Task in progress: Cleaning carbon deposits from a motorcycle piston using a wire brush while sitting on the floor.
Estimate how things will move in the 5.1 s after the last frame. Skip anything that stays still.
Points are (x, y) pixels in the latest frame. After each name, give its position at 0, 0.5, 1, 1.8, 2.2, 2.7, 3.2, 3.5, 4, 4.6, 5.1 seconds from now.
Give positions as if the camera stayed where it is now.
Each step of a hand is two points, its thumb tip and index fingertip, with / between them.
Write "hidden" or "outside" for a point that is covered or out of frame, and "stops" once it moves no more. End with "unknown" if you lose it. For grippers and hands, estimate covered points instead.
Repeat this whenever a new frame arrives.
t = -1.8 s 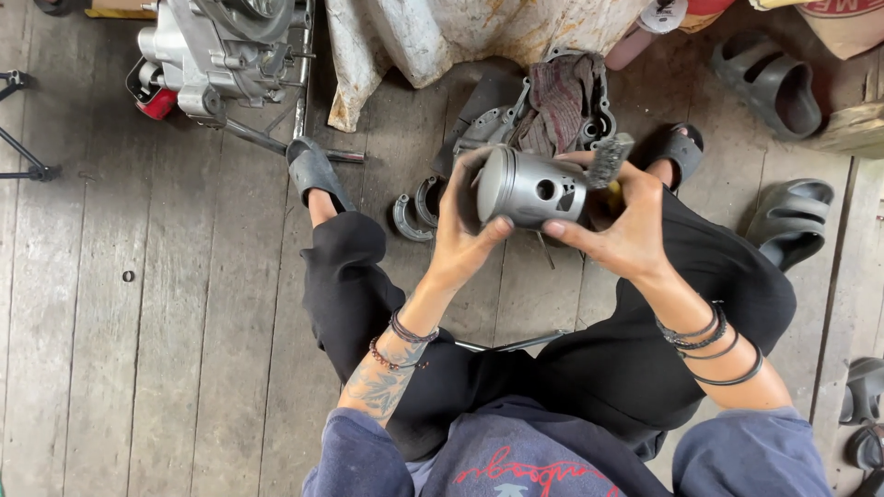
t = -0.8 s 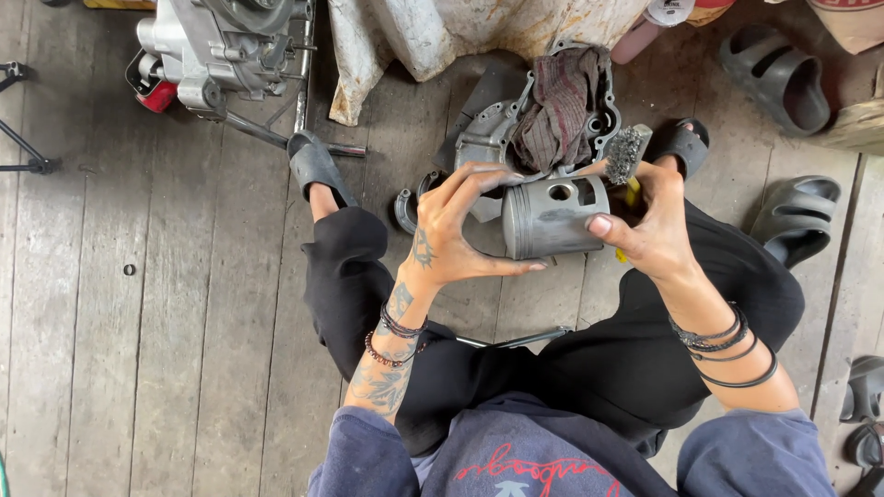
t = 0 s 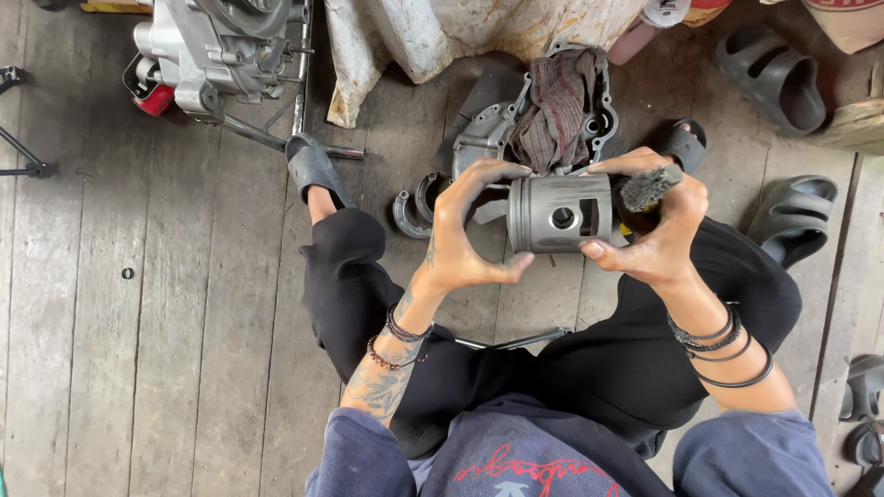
silver metal piston: (559, 214) (574, 217) (572, 229) (541, 214) (521, 213) (511, 215) (507, 214) (505, 216) (510, 212) (503, 198) (491, 197)
yellow-handled wire brush: (644, 199) (680, 210) (677, 219) (693, 176) (606, 209) (613, 232) (595, 243) (598, 217) (613, 211) stops
left hand: (538, 256)/(524, 173) (546, 267)/(544, 180) (554, 276)/(538, 187) (530, 228)/(520, 175) (489, 202)/(500, 172) (493, 204)/(522, 166) (504, 187)/(517, 149) (492, 207)/(519, 168) (512, 202)/(523, 158) (472, 205)/(489, 142) (485, 241)/(464, 149)
right hand: (574, 244)/(597, 173) (596, 247)/(621, 170) (593, 262)/(614, 179) (746, 193)/(692, 145) (590, 204)/(610, 215) (569, 225)/(591, 242) (548, 240)/(572, 259) (542, 238)/(568, 248) (549, 233)/(575, 241) stops

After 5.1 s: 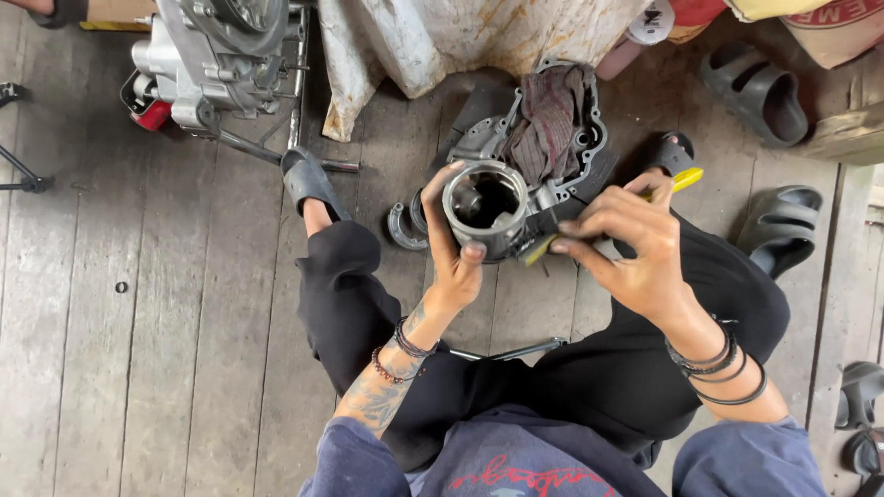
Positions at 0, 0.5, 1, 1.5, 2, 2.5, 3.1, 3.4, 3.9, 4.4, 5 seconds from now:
silver metal piston: (486, 208) (490, 217) (491, 226) (489, 221) (483, 217) (489, 218) (506, 216) (499, 214) (481, 213) (431, 178) (448, 181)
yellow-handled wire brush: (605, 218) (608, 222) (605, 250) (612, 246) (600, 269) (583, 278) (587, 279) (590, 284) (604, 287) (604, 149) (589, 183)
left hand: (481, 251)/(459, 162) (480, 268)/(453, 180) (488, 283)/(458, 192) (482, 267)/(455, 181) (476, 270)/(446, 182) (478, 267)/(456, 179) (503, 268)/(479, 176) (494, 262)/(471, 171) (423, 214)/(472, 149) (375, 174)/(440, 147) (397, 157)/(450, 146)
right hand: (547, 238)/(570, 245) (552, 238)/(573, 245) (558, 250)/(576, 260) (584, 254)/(601, 247) (549, 294)/(538, 264) (531, 320)/(523, 250) (533, 329)/(534, 254) (548, 340)/(531, 253) (584, 369)/(550, 268) (577, 154)/(604, 162) (570, 142)/(584, 154)

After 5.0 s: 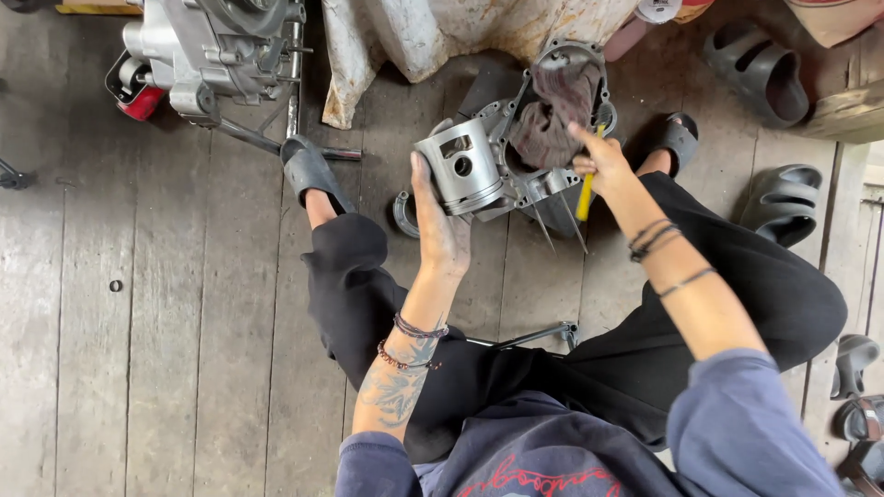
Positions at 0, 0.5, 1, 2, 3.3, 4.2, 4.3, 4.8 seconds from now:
silver metal piston: (460, 167) (483, 173) (509, 177) (528, 181) (531, 184) (542, 198) (541, 193) (536, 190)
yellow-handled wire brush: (591, 168) (660, 172) (578, 241) (619, 248) (581, 317) (647, 307) (573, 307) (558, 299)
dirty red-grey striped rag: (555, 110) (614, 116) (579, 189) (583, 216) (600, 233) (617, 260) (595, 252) (598, 245)
left hand: (408, 143)/(460, 131) (455, 160)/(462, 127) (519, 189)/(483, 133) (541, 213)/(509, 131) (560, 217)/(510, 131) (545, 254)/(515, 155) (550, 211)/(529, 138) (556, 235)/(535, 165)
right hand: (572, 127)/(586, 139) (613, 161)/(618, 159) (573, 239)/(535, 195) (578, 252)/(557, 209) (557, 297)/(547, 292) (592, 308)/(584, 332) (557, 300)/(540, 294) (568, 289)/(528, 268)

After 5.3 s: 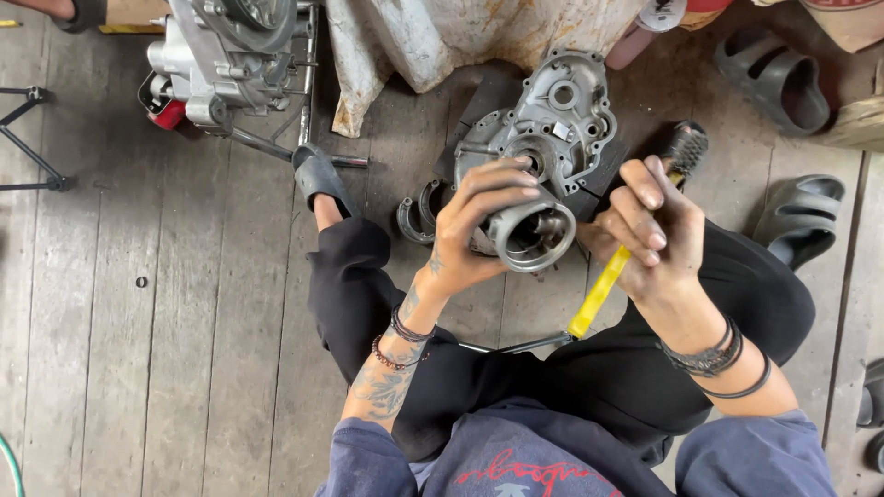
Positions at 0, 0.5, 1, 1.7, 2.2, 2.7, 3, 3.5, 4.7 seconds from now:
silver metal piston: (529, 232) (556, 232) (529, 209) (496, 213) (507, 221) (518, 228) (517, 237) (509, 232) (527, 211)
yellow-handled wire brush: (635, 235) (637, 221) (685, 211) (725, 200) (694, 236) (658, 268) (596, 327) (563, 316) (649, 250)
dirty red-grey striped rag: (586, 240) (521, 176) (587, 226) (579, 196) (568, 211) (554, 245) (544, 266) (547, 249) (562, 239)
left hand: (548, 248)/(538, 192) (547, 262)/(584, 228) (531, 235)/(519, 166) (452, 212)/(487, 188) (460, 186)/(514, 180) (487, 222)/(500, 200) (494, 195)/(540, 192) (516, 209)/(515, 171) (539, 263)/(510, 151)
right hand: (663, 156)/(664, 198) (625, 174)/(607, 214) (690, 161)/(660, 183) (763, 132)/(747, 173) (726, 193)/(684, 246) (646, 252)/(602, 288) (554, 319)/(538, 325) (573, 313)/(513, 306) (651, 215)/(603, 262)

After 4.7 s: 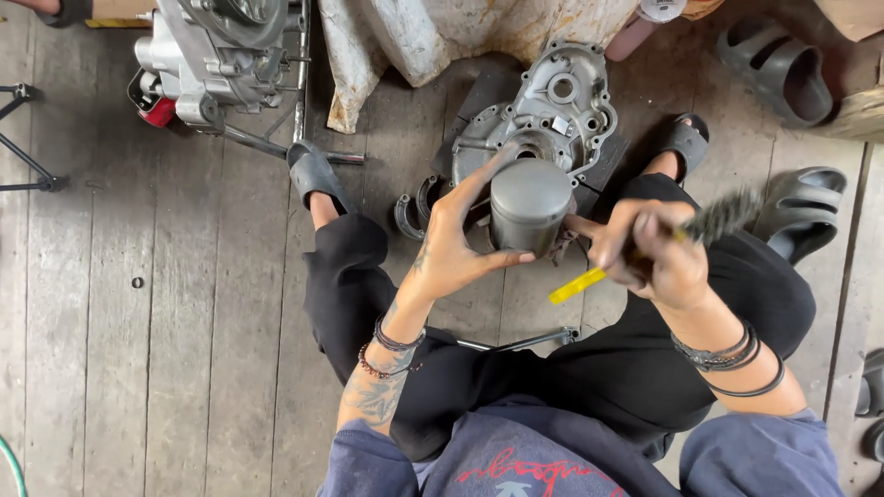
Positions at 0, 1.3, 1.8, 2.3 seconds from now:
silver metal piston: (529, 208) (535, 236) (502, 247) (487, 258)
yellow-handled wire brush: (655, 248) (655, 213) (740, 200) (597, 133)
dirty red-grey striped rag: (565, 237) (577, 226) (602, 159) (544, 160)
left hand: (541, 261)/(512, 146) (507, 225)/(542, 202) (517, 279)/(462, 212) (499, 296)/(446, 227)
right hand: (657, 213)/(607, 261) (625, 185)/(592, 224) (834, 116)/(800, 145) (567, 102)/(540, 122)

